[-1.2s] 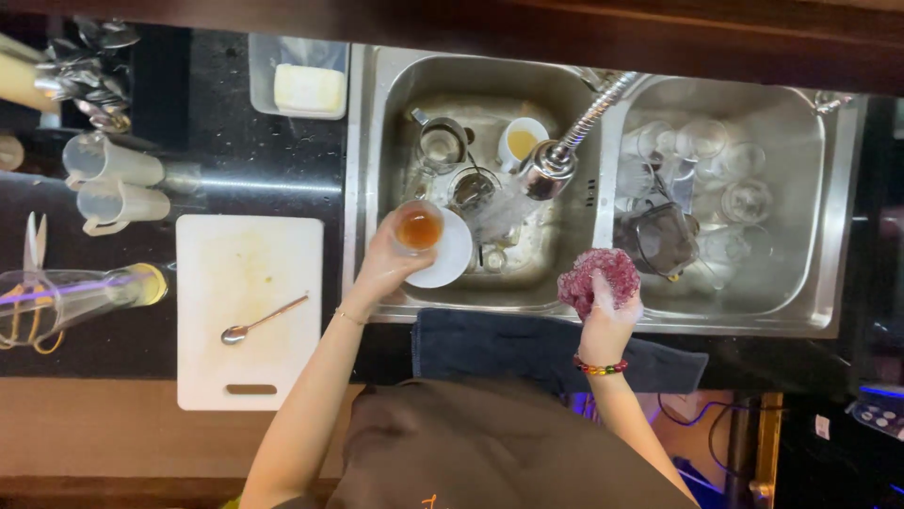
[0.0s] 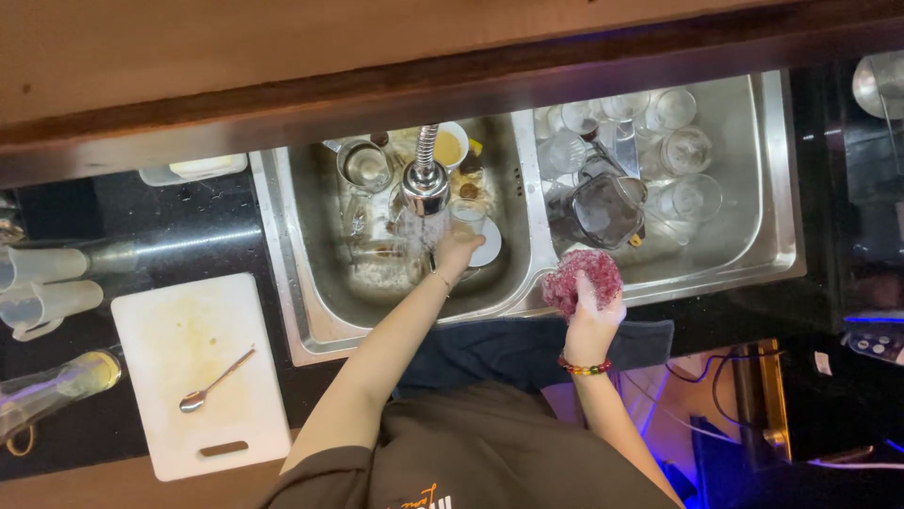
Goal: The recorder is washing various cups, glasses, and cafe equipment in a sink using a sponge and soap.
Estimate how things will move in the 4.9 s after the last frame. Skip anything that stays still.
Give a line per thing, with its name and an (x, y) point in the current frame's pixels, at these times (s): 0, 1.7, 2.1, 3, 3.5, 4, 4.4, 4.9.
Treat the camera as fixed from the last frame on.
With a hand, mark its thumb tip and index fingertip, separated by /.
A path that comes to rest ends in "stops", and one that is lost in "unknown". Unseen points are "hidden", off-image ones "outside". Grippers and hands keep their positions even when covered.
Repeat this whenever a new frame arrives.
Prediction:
red mesh scrubber: (582, 280) (497, 231) (490, 276) (553, 298) (557, 289) (499, 183) (483, 136) (484, 195)
small clear glass: (465, 219) (476, 242) stops
tall clear glass: (49, 393) (49, 393) outside (445, 222) (423, 253) (438, 229) (443, 216) (403, 279)
purple stirrer: (25, 393) (25, 393) outside (483, 196) hidden hidden hidden (450, 233)
left hand: (482, 238)/(474, 232) (183, 379)/(143, 399) (40, 357)/outside (457, 256)/(433, 207) (451, 234)/(460, 235) (451, 266)/(436, 207) (458, 243)/(431, 198) (443, 243)/(451, 256)
right hand: (582, 277)/(592, 261) (497, 236)/(488, 232) (491, 279)/(498, 258) (548, 298)/(561, 280) (550, 288)/(560, 271) (498, 178)/(497, 158) (471, 91)/(462, 97) (479, 173)/(472, 177)

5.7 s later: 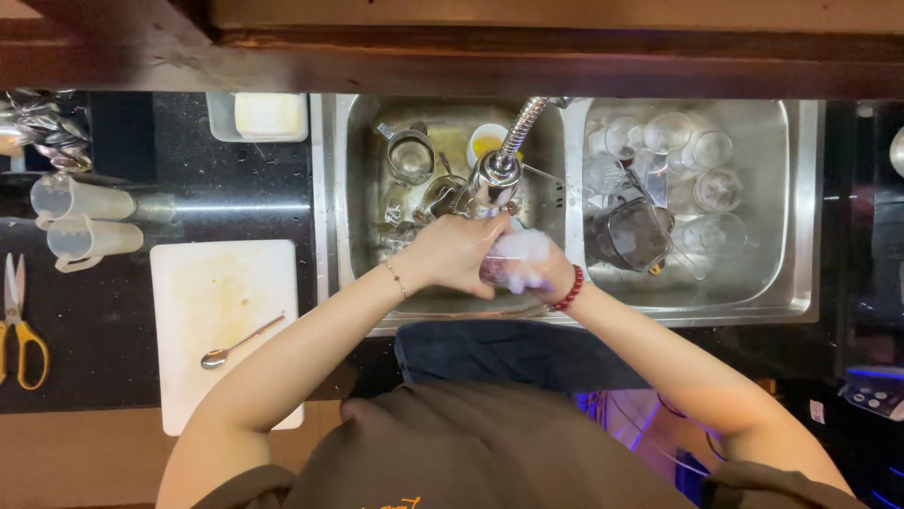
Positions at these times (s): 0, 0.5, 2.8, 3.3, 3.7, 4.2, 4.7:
red mesh scrubber: (497, 264) (435, 234) hidden hidden hidden (432, 233) (491, 249)
tall clear glass: (466, 254) (438, 242) hidden hidden hidden (443, 221) (465, 271)
left hand: (488, 293)/(500, 231) (498, 291)/(515, 248) unknown
right hand: (508, 263)/(497, 252) (512, 285)/(502, 283) unknown

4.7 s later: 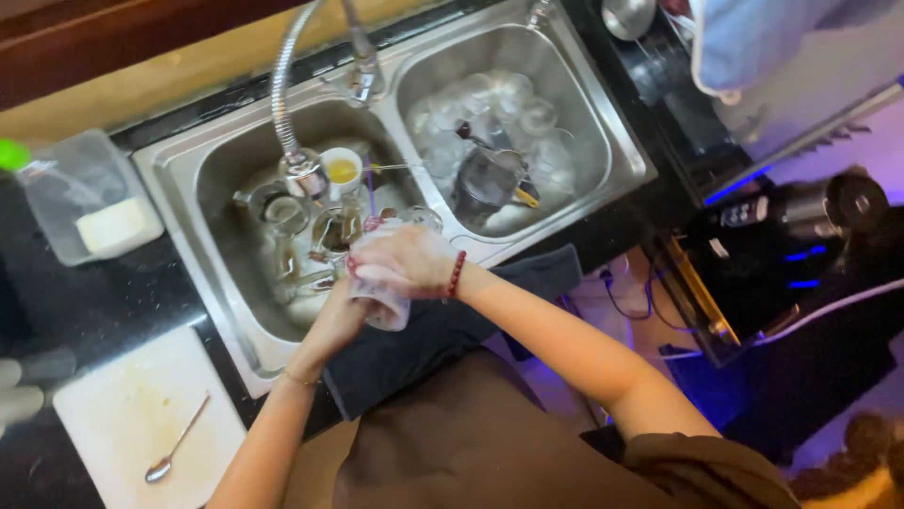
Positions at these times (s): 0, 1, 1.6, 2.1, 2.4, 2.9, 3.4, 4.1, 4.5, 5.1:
red mesh scrubber: (362, 254) (594, 172) (548, 174) hidden hidden hidden (490, 147) (427, 192) (392, 239) (405, 237)
small clear glass: hidden hidden hidden hidden hidden (401, 242) (389, 242) (385, 249) (386, 238) (407, 219)
tall clear glass: (381, 294) (554, 202) (531, 190) (543, 186) (530, 181) stops
left hand: (375, 289)/(387, 275) (537, 201)/(558, 190) (516, 194)/(530, 200) (527, 192)/(528, 202) (479, 177)/(482, 173) (386, 253)/(395, 240) (377, 260)/(360, 224) (372, 229)/(394, 244) (397, 256)/(389, 228) (407, 243)/(401, 191)
right hand: (365, 276)/(356, 254) (584, 162)/(581, 167) (554, 155)/(550, 164) (547, 177)/(547, 169) (544, 187)/(544, 177) (529, 178)/(545, 170) (479, 169)/(493, 127) (434, 167)/(444, 163) (408, 215)/(400, 213) (411, 234)/(403, 233)

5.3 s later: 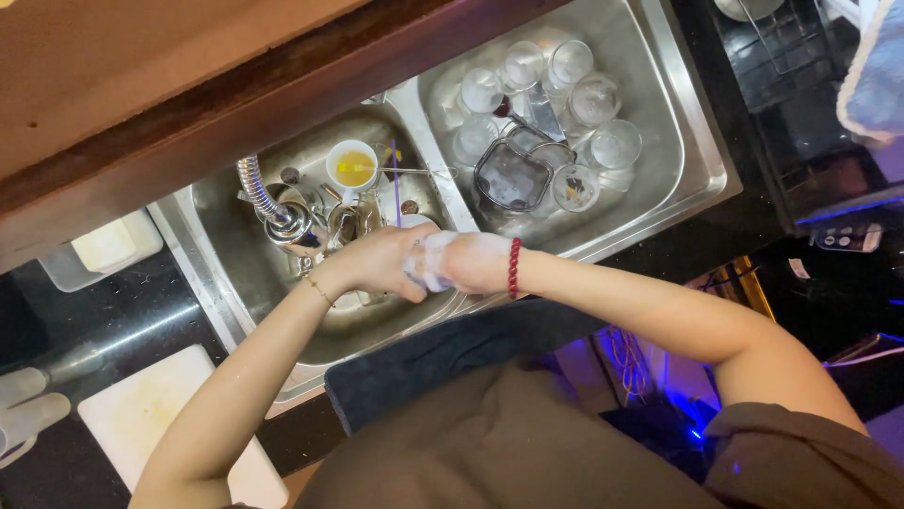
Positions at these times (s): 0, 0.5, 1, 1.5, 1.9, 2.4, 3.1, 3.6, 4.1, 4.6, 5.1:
red mesh scrubber: (448, 240) (513, 187) (488, 187) (450, 194) (526, 140) hidden hidden (488, 174) (397, 232) (397, 253) (428, 226)
small clear glass: (424, 263) (458, 223) (459, 194) (433, 214) (493, 156) hidden hidden (540, 118) stops
white ceramic cup: (352, 165) (352, 165) (352, 165) (352, 165) (352, 165) (357, 185) (363, 207) (340, 172) (375, 235) (388, 247) (388, 237)
left hand: (420, 296)/(434, 248) (470, 245)/(460, 194) (472, 216)/(450, 172) (448, 232)/(454, 217) (492, 175)/(483, 136) (475, 189)/(479, 157) (375, 193)/(365, 196) (366, 180)/(345, 175) (399, 265)/(370, 261) (395, 281)/(383, 241) (404, 268)/(390, 256)
right hand: (448, 274)/(427, 264) (544, 168)/(510, 149) (486, 202)/(489, 186) (432, 233)/(427, 218) (504, 174)/(520, 128) (575, 99)/(576, 97) (547, 108)/(548, 98) (489, 185)/(490, 152) (404, 213)/(389, 201) (403, 265)/(378, 260) (394, 240)/(389, 236)

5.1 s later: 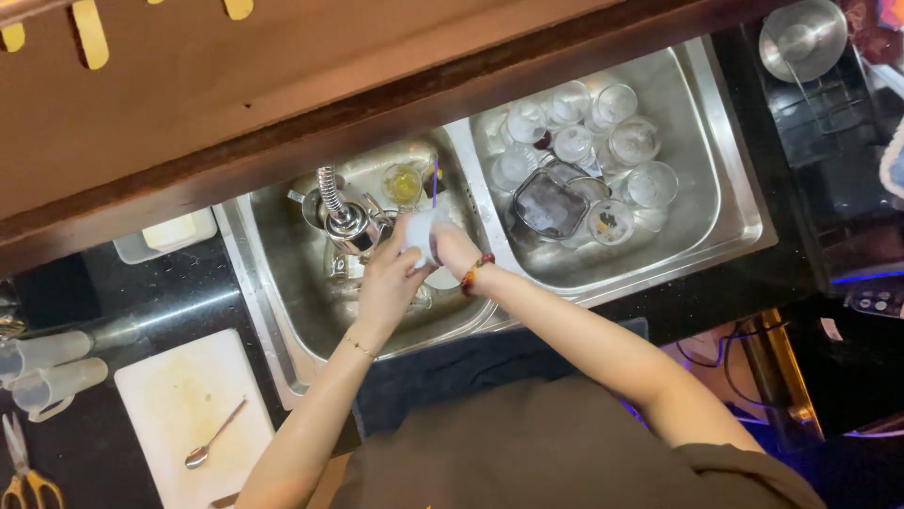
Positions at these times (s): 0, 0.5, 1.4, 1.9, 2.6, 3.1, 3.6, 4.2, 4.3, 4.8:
red mesh scrubber: (461, 231) (493, 209) (483, 205) (461, 223) (489, 242) (597, 242) (648, 208) (687, 225) (687, 225) (498, 167)
white ceramic cup: (421, 238) (470, 244) (452, 214) (434, 226) (461, 231) (580, 260) (581, 258) (576, 262) (575, 260) (550, 274)
left hand: (433, 270)/(421, 257) (470, 285)/(461, 224) (455, 219)/(446, 199) (446, 227)/(448, 206) (450, 241)/(446, 210) (567, 262)/(554, 222) (557, 249)/(562, 232) (554, 245)/(566, 224) (554, 242)/(562, 225) (521, 259)/(520, 239)
right hand: (424, 242)/(420, 237) (480, 236)/(482, 205) (481, 210)/(472, 184) (464, 224)/(453, 197) (483, 244)/(494, 215) (591, 250)/(597, 237) (634, 214)/(647, 205) (681, 209)/(681, 202) (681, 210)/(682, 202) (512, 184)/(504, 142)

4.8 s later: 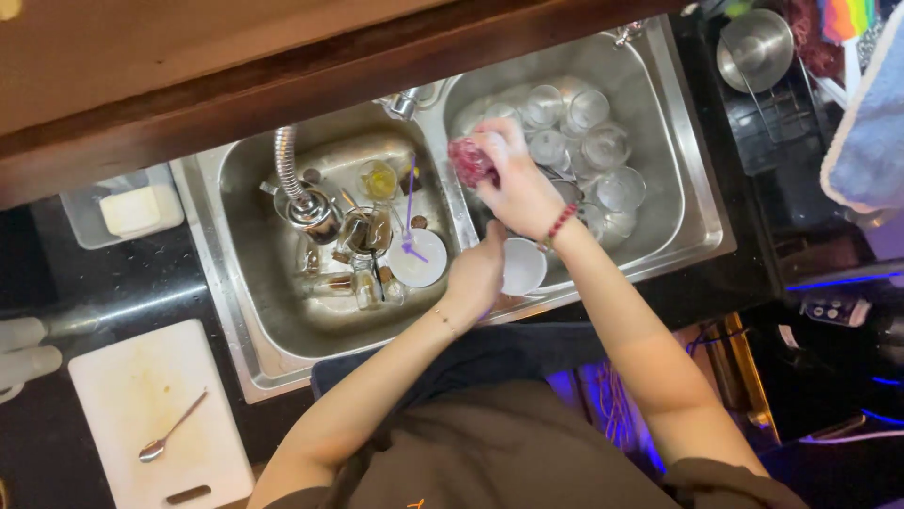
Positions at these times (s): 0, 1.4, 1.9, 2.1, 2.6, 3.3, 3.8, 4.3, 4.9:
red mesh scrubber: (472, 160) (413, 126) stops
white ceramic cup: (520, 266) (345, 239) (339, 234) (320, 231) (339, 231) (380, 218) (523, 185) (550, 165) (539, 160)
chrome flexible faucet spout: (311, 212) (311, 212) (311, 212) (311, 212) (311, 212) (340, 195) (537, 139) (511, 143) (511, 143)
left hand: (494, 255)/(493, 236) (332, 210)/(354, 210) (313, 215)/(332, 212) (318, 217)/(323, 215) (321, 223)/(319, 209) (339, 226)/(322, 172) (563, 163)/(537, 119) (510, 148)/(537, 155) (511, 154)/(524, 161)
right hand: (485, 176)/(477, 134) (339, 213)/(343, 184) (319, 209)/(330, 198) (321, 237)/(326, 228) (349, 228)/(349, 227) (362, 247)/(387, 250) (530, 164)/(531, 177) (541, 189)/(544, 182) (526, 178)/(532, 177)

